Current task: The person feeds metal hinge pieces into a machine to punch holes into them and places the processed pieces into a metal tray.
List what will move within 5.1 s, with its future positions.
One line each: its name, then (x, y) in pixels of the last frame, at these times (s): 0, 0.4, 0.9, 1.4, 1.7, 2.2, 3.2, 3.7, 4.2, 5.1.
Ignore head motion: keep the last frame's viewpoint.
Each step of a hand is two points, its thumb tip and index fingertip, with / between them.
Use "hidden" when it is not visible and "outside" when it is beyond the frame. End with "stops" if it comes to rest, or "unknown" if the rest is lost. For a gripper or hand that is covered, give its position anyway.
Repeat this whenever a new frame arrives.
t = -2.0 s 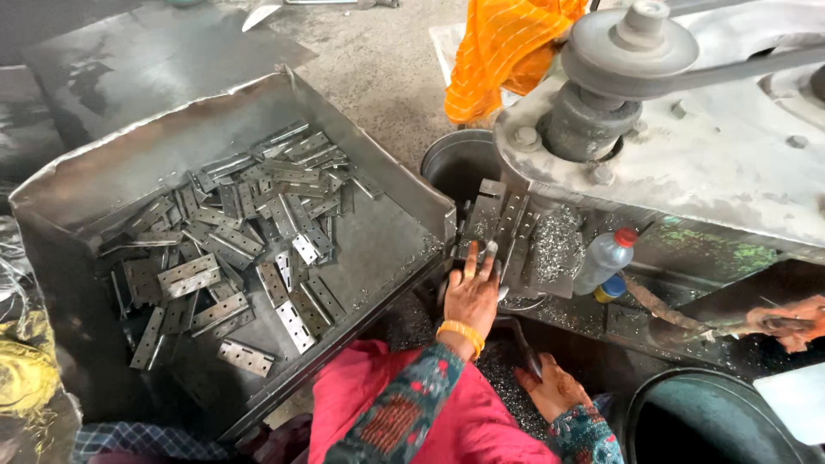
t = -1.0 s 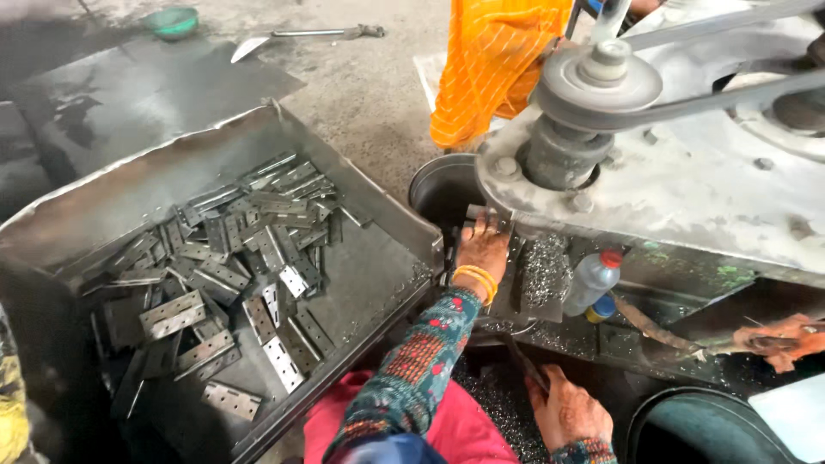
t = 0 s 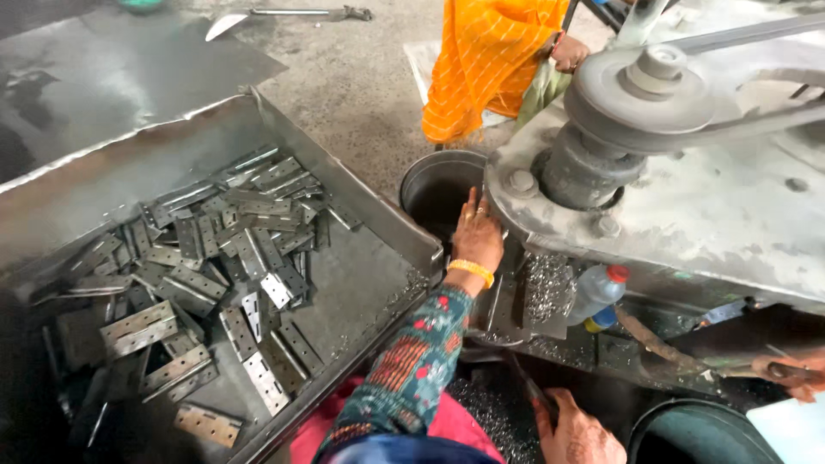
metal machine lever handle: (531, 387) (526, 394) (518, 384) (519, 388) (519, 389) (518, 383) (514, 408) (508, 415) (509, 413) (528, 387)
metal hinge piece: (500, 264) (490, 303) (490, 307) (493, 307) (492, 313) (487, 286) (496, 270) (490, 260) (492, 257) (502, 296)
left hand: (496, 227)/(495, 205) (493, 324)/(489, 293) (496, 330)/(493, 303) (492, 339)/(486, 314) (491, 342)/(487, 314) (493, 320)/(483, 293) (491, 291)/(488, 273) (491, 276)/(489, 257) (489, 276)/(490, 256) (504, 310)/(498, 302)
right hand: (536, 408)/(552, 388) (532, 410)/(548, 398) (522, 411)/(542, 401) (519, 414)/(539, 402) (518, 410)/(540, 404) (517, 416)/(539, 409) (520, 429)/(531, 418) (511, 441)/(531, 436) (510, 435)/(532, 425) (524, 402)/(550, 373)

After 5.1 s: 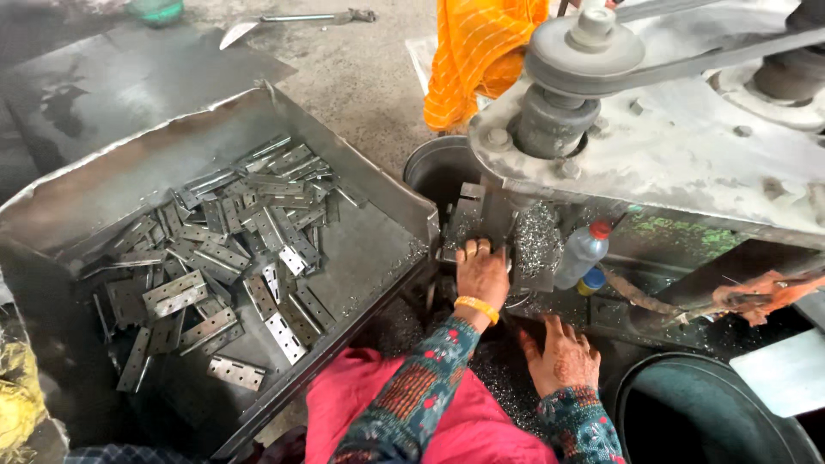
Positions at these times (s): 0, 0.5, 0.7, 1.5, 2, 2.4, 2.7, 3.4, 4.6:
metal machine lever handle: (526, 326) (518, 357) (519, 355) (518, 360) (521, 363) (532, 332) (530, 348) (513, 330) (521, 355)
metal hinge piece: (500, 251) (490, 245) (489, 242) (492, 222) (495, 213) hidden hidden hidden hidden
metal hinge piece: hidden hidden hidden hidden hidden hidden (290, 260) (473, 260) (492, 233)
left hand: (502, 263)/(497, 258) (487, 265)/(483, 259) (487, 267)/(484, 263) (489, 245)/(487, 236) (494, 237)/(491, 231) (348, 257)/(314, 246) (328, 264)/(294, 255) (467, 271)/(458, 252) (487, 250)/(484, 244)
right hand: (523, 338)/(546, 313) (515, 372)/(531, 356) (519, 375)/(536, 369) (514, 384)/(534, 368) (519, 382)/(536, 375) (539, 331)/(554, 315) (537, 339)/(550, 324) (524, 332)/(537, 326) (515, 371)/(533, 369)

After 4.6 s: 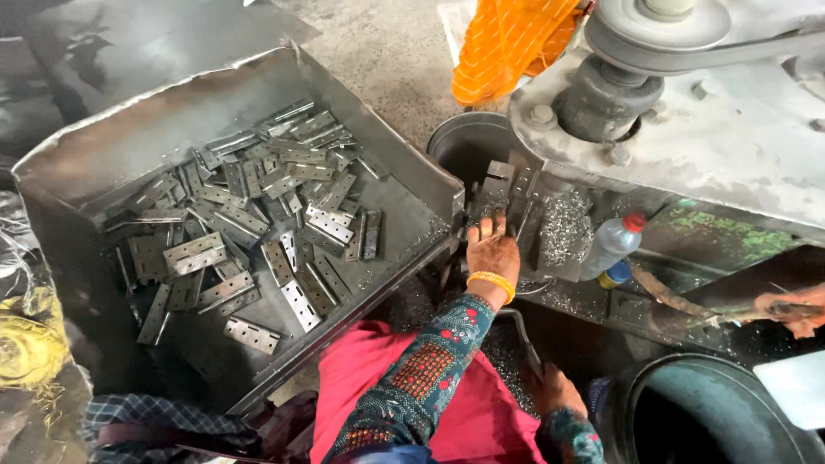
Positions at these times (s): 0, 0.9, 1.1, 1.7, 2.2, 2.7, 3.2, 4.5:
metal machine lever handle: (530, 352) (527, 347) (528, 347) (528, 328) (535, 333) (530, 333) (525, 353) (523, 347)
metal hinge piece: (514, 226) (516, 208) (514, 210) (512, 271) (515, 255) (513, 245) (511, 230) (514, 202)
left hand: (508, 243)/(504, 236) (509, 231)/(507, 227) (508, 236)/(504, 231) (495, 294)/(503, 280) (514, 268)/(508, 255) (507, 268)/(504, 262) (508, 259)/(504, 249) (509, 227)/(511, 215)
right hand: (522, 368)/(541, 368) (526, 366)/(541, 364) (526, 366)/(541, 359) (543, 336)/(575, 310) (537, 341)/(559, 330) (527, 350)/(547, 336) (522, 377)/(539, 373) (526, 366)/(539, 368)

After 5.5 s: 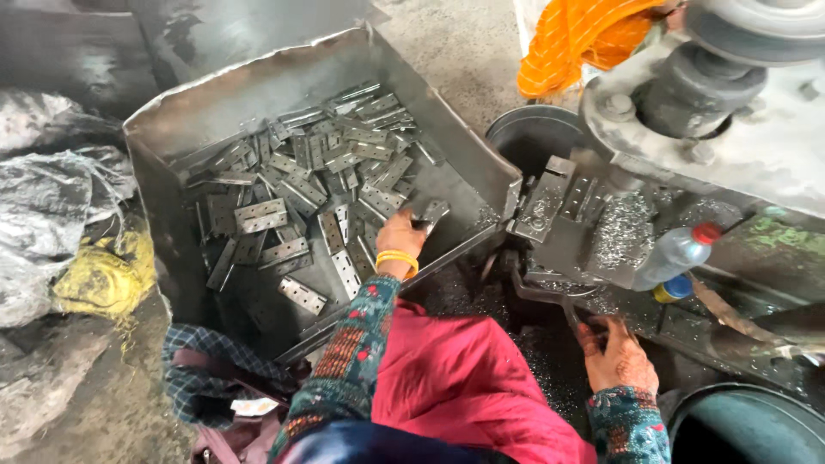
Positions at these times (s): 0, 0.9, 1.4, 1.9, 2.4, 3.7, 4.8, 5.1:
metal machine lever handle: (576, 325) (559, 355) (557, 348) (561, 354) (560, 356) (558, 342) (555, 345) (550, 350)
metal hinge piece: (431, 215) (558, 217) (556, 209) (565, 206) (569, 197) hidden hidden hidden
left hand: (427, 228)/(417, 218) (549, 249)/(546, 239) (549, 238)/(548, 226) (550, 227)/(550, 217) (553, 216)/(549, 207) (542, 250)/(540, 240) (546, 236)/(543, 230) (547, 221)/(543, 212)
right hand: (583, 327)/(598, 320) (555, 364)/(574, 362) (553, 364)/(569, 363) (554, 368)/(570, 367) (551, 367)/(571, 369) (553, 356)/(574, 353) (552, 363)/(564, 370) (541, 369)/(558, 377)

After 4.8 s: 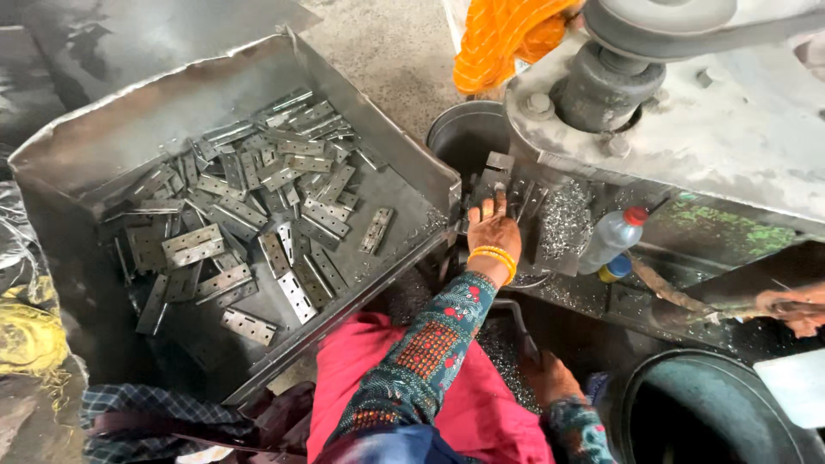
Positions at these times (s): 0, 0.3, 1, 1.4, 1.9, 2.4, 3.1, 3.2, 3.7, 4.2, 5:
metal machine lever handle: (527, 342) (522, 347) (540, 325) (538, 327) (531, 325) (535, 342) (531, 352) (532, 342) (536, 336) (533, 339) (539, 332)
metal hinge piece: (376, 229) (376, 229) (389, 226) (464, 250) (520, 244) (518, 223) (523, 221) (520, 215) (526, 207) (531, 201) (545, 243)
left hand: (510, 236)/(507, 230) (510, 221)/(506, 212) (387, 227)/(382, 221) (447, 242)/(441, 230) (514, 272)/(509, 265) (509, 245)/(506, 239) (510, 237)/(507, 234) (511, 238)/(509, 236) (516, 227)/(513, 223) (521, 227)/(517, 219) (522, 253)/(527, 240)
right hand: (525, 360)/(538, 365) (516, 366)/(532, 372) (554, 320)/(576, 308) (552, 326)/(573, 317) (541, 334)/(560, 323) (528, 354)/(545, 357) (527, 367)/(542, 368) (527, 361)/(543, 364) (530, 358)/(547, 352) (527, 359)/(542, 362) (556, 328)/(580, 312)

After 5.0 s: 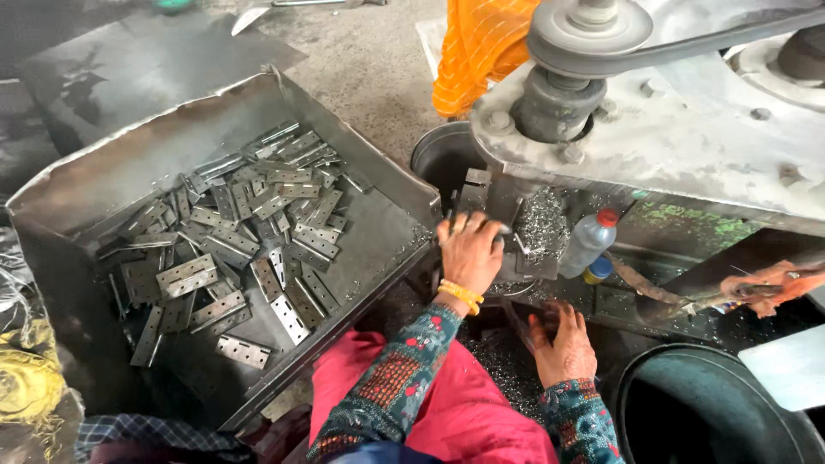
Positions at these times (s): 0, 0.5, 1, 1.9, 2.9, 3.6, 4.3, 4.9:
metal machine lever handle: (520, 325) (522, 325) (520, 325) (521, 331) (516, 344) (518, 327) (534, 329) (531, 332)
metal hinge piece: (508, 237) (517, 270) (498, 255) (491, 234) (491, 216) (490, 205) hidden hidden
left hand: (497, 251)/(500, 239) (522, 287)/(517, 253) (503, 268)/(501, 246) (486, 254)/(478, 234) (492, 230)/(486, 202) (488, 231)/(481, 219) (408, 236)/(393, 228) (349, 221)/(311, 204)
right hand: (534, 320)/(556, 303) (537, 318)/(552, 304) (535, 322)/(551, 307) (517, 352)/(535, 352) (514, 362)/(531, 362) (515, 350)/(532, 349) (544, 322)/(565, 310) (545, 309)/(557, 303)

